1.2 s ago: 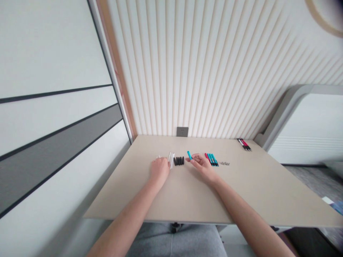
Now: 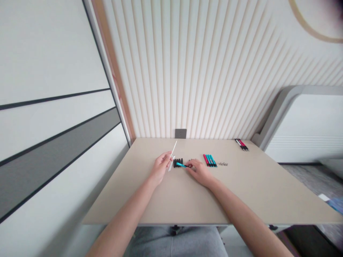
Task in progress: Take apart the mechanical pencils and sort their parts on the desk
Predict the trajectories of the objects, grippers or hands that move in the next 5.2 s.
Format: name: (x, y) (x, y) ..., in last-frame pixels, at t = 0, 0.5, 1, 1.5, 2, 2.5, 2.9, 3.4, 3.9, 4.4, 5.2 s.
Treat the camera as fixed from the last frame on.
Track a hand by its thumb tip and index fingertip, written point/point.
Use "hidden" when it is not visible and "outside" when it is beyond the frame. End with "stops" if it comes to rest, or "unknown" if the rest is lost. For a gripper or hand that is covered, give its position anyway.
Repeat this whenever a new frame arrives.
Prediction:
teal pen barrel: (182, 166) (181, 166) (181, 165) (181, 166) (181, 165) (174, 159) (175, 160) (179, 166) (178, 167) (178, 165) (179, 168)
white ink refill: (174, 148) (167, 152) (169, 153) (170, 153) (175, 151) (173, 147) (175, 152) (188, 161) (186, 165) (186, 163) (187, 166)
left hand: (171, 156)/(173, 155) (173, 157)/(173, 159) (174, 158)/(174, 159) (175, 159)/(174, 160) (180, 164)/(182, 159) (177, 162)/(177, 161) (177, 162)/(178, 161) (179, 169)/(182, 166) (178, 169)/(179, 168) (179, 167)/(179, 165) (179, 170)/(179, 168)
right hand: (188, 169)/(185, 168) (186, 170)/(184, 170) (187, 170)/(185, 169) (186, 171)/(184, 170) (183, 170)/(182, 169) (195, 160)/(192, 161) (194, 163)/(193, 163) (192, 160)/(189, 157) (191, 167)/(190, 168) (191, 164)/(190, 165) (190, 164)/(192, 172)

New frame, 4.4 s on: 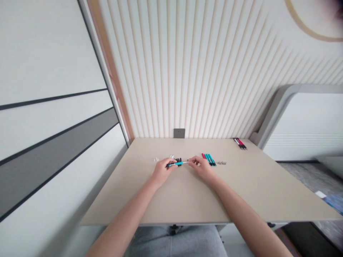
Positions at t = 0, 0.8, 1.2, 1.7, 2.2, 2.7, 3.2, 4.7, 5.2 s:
left hand: (177, 166)/(177, 164) (177, 169)/(178, 168) (174, 164)/(175, 163) (173, 166)/(174, 165) (174, 166)/(175, 164) (174, 166)/(176, 165) (174, 166)/(175, 164) (173, 162)/(173, 158) (176, 165)/(175, 163)
right hand: (189, 163)/(189, 164) (188, 163)/(190, 171) (192, 159)/(190, 164) (192, 165)/(191, 164) (192, 158)/(191, 156) (190, 160)/(190, 159) (190, 162)/(190, 161) stops

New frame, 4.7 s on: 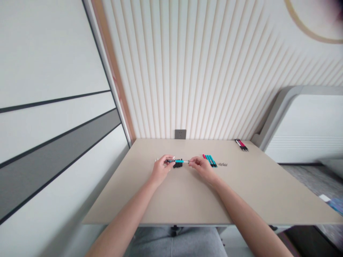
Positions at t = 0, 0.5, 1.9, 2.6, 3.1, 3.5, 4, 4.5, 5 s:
teal pen barrel: (177, 161) (179, 163) (172, 154) (176, 157) (177, 158) (177, 157) (177, 158) (179, 161) (181, 164)
white ink refill: (186, 161) (188, 162) (182, 149) (185, 156) (187, 156) (187, 156) (187, 157) hidden hidden
black pen grip: (182, 163) (182, 163) (182, 163) (183, 161) (195, 154) (197, 156) (195, 156) (190, 160) (191, 164)
left hand: (174, 162)/(173, 158) (176, 164)/(176, 163) (168, 157)/(170, 156) (171, 160)/(173, 160) (172, 161)/(173, 161) (172, 160)/(173, 160) (172, 161)/(173, 161) (175, 164)/(175, 164) (176, 165)/(177, 165)
right hand: (190, 163)/(190, 164) (191, 161)/(191, 162) (193, 159)/(191, 160) (182, 165)/(184, 164) (200, 154)/(198, 154) (201, 155)/(199, 154) (200, 155)/(198, 155) (195, 161)/(192, 159) (195, 160)/(196, 170)

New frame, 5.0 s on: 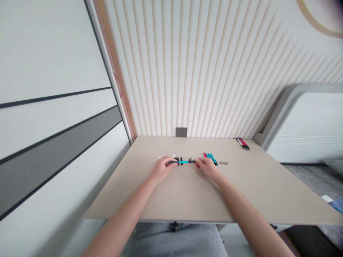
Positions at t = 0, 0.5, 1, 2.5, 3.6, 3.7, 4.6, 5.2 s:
silver pen tip: hidden hidden hidden hidden hidden hidden (208, 155) (199, 160)
right hand: (195, 159)/(196, 168) (194, 161)/(195, 168) (194, 162)/(192, 161) (194, 163)/(192, 162) (203, 155)/(200, 156) (210, 155)/(208, 155) (210, 156)/(207, 155) (200, 162)/(198, 161)

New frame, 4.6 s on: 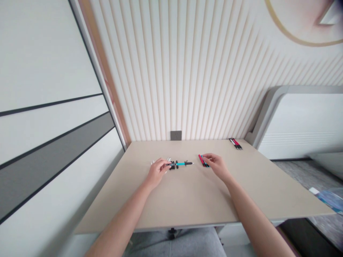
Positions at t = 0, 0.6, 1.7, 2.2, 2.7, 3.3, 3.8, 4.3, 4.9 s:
teal pen barrel: (180, 163) (180, 164) (180, 165) (177, 166) (172, 164) (173, 163) (182, 169) (182, 169) (180, 166)
black pen grip: (188, 163) (189, 164) (189, 165) (184, 170) (180, 170) (178, 172) (181, 182) (181, 182) (181, 179)
silver pen tip: (203, 157) (195, 163) (194, 165) hidden hidden hidden (181, 188) (182, 188) (182, 185)
left hand: (170, 166)/(171, 165) (171, 166)/(172, 165) (171, 166)/(172, 166) (169, 161)/(170, 159) (175, 164)/(176, 163) (179, 170)/(181, 165) (184, 179)/(185, 184) (185, 179)/(187, 182) (183, 173)/(185, 174)
right hand: (204, 157)/(203, 157) (195, 165)/(194, 163) (194, 166)/(193, 167) (188, 173)/(188, 180) (184, 174)/(186, 178) (182, 173)/(182, 183) (183, 174)/(183, 157) (183, 172)/(183, 158) (184, 171)/(188, 153)

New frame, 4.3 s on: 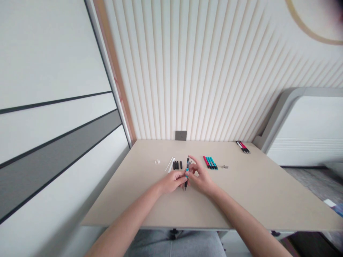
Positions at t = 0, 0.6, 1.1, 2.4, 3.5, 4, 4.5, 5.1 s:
teal pen barrel: (187, 170) (185, 167) (188, 155) (238, 145) stops
black pen grip: (186, 183) (187, 180) (198, 161) (241, 149) stops
red pen barrel: (206, 161) (206, 161) (206, 161) (206, 161) hidden (200, 159) (203, 154) (193, 162)
left hand: (189, 180)/(191, 183) (187, 174)/(189, 175) (180, 164)/(181, 160) (181, 176)/(186, 176) (166, 165)/(169, 164) (155, 159)/(157, 158) (155, 163)/(157, 161) (159, 158)/(161, 158)
right hand: (187, 173)/(188, 159) (189, 172)/(193, 154) (198, 163)/(195, 162) (241, 151)/(242, 150) (205, 159)/(204, 161) (203, 161)/(201, 161) (203, 156)/(201, 156) (195, 164)/(193, 163)

